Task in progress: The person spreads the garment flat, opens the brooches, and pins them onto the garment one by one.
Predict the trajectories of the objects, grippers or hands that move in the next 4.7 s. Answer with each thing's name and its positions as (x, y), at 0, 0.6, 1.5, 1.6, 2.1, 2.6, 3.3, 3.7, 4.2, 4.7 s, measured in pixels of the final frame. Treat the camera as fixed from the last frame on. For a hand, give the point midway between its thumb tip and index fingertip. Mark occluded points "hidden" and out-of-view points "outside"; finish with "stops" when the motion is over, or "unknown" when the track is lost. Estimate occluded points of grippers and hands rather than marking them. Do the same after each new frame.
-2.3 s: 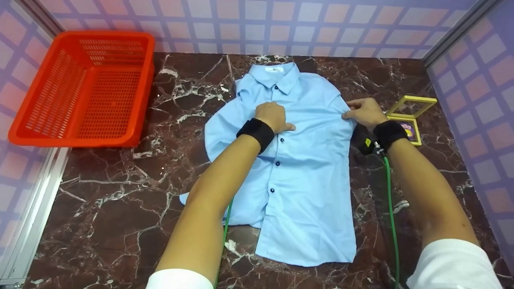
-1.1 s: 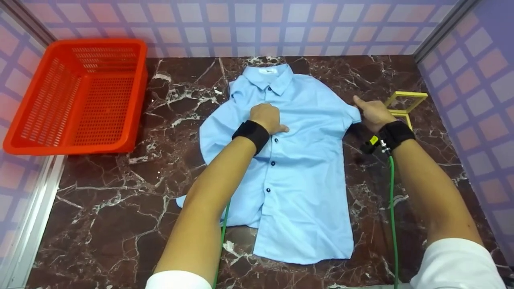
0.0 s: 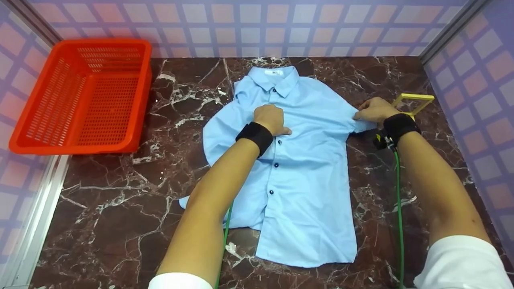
left hand: (281, 124) (281, 125) (281, 126) (281, 126) (281, 126) (280, 126) (272, 109) (233, 90) (210, 98) (223, 98)
right hand: (353, 114) (349, 112) (342, 93) (344, 89) (355, 82) (359, 92) (308, 95) (273, 107) (270, 108) (269, 110)

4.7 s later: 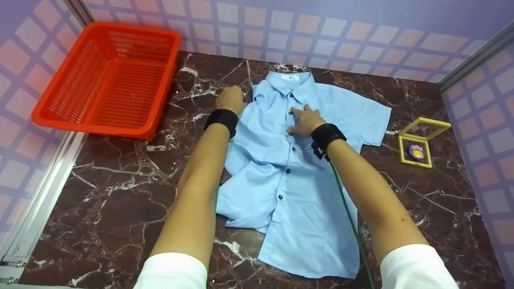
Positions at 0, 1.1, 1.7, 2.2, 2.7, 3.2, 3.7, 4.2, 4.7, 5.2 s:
left hand: (243, 99) (241, 84) (243, 76) (234, 78) (222, 84) (205, 73) (206, 86) (207, 87) (203, 86) (193, 74)

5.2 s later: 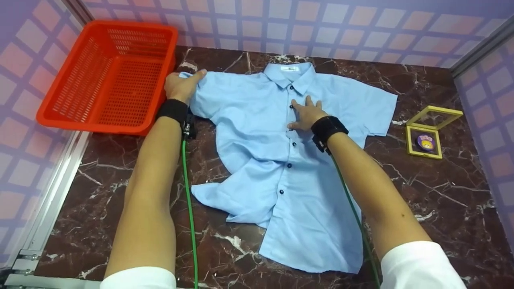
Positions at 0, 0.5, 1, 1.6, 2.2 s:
left hand: (191, 69) (189, 65) (207, 91) (211, 133) unknown

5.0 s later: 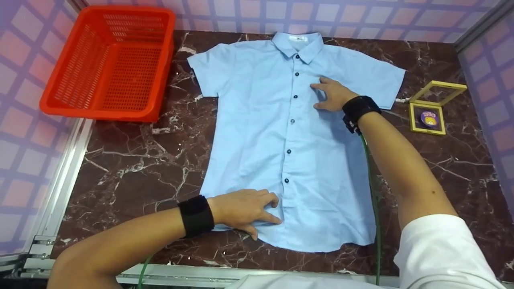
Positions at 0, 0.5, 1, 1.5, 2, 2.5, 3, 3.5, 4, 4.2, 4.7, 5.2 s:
round purple brooch: (429, 119) (429, 119) (429, 119) (429, 119) (429, 119) (427, 119) (429, 118) (433, 114) (431, 113) (427, 110) (414, 106) (404, 104)
left hand: (266, 228) (275, 229) (265, 149) (258, 95) (278, 76) (305, 80) (322, 85) (320, 84) (317, 83) stops
right hand: (310, 93) (311, 92) (335, 89) (399, 99) (412, 117) (419, 116) (421, 115) (428, 111) (426, 107) (422, 103) (409, 100) (400, 99)

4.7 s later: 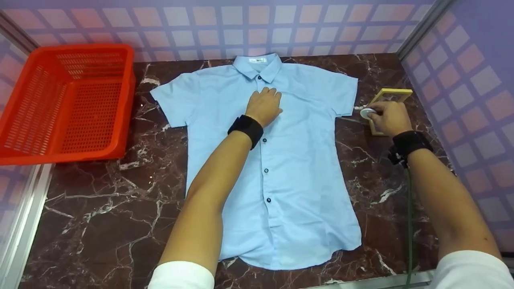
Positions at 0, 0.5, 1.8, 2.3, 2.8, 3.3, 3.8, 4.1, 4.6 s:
round purple brooch: (369, 113) (360, 113) (324, 102) (318, 96) (312, 93) (305, 90) (302, 91) stops
right hand: (365, 107) (358, 107) (319, 99) (313, 94) (307, 92) (302, 88) stops

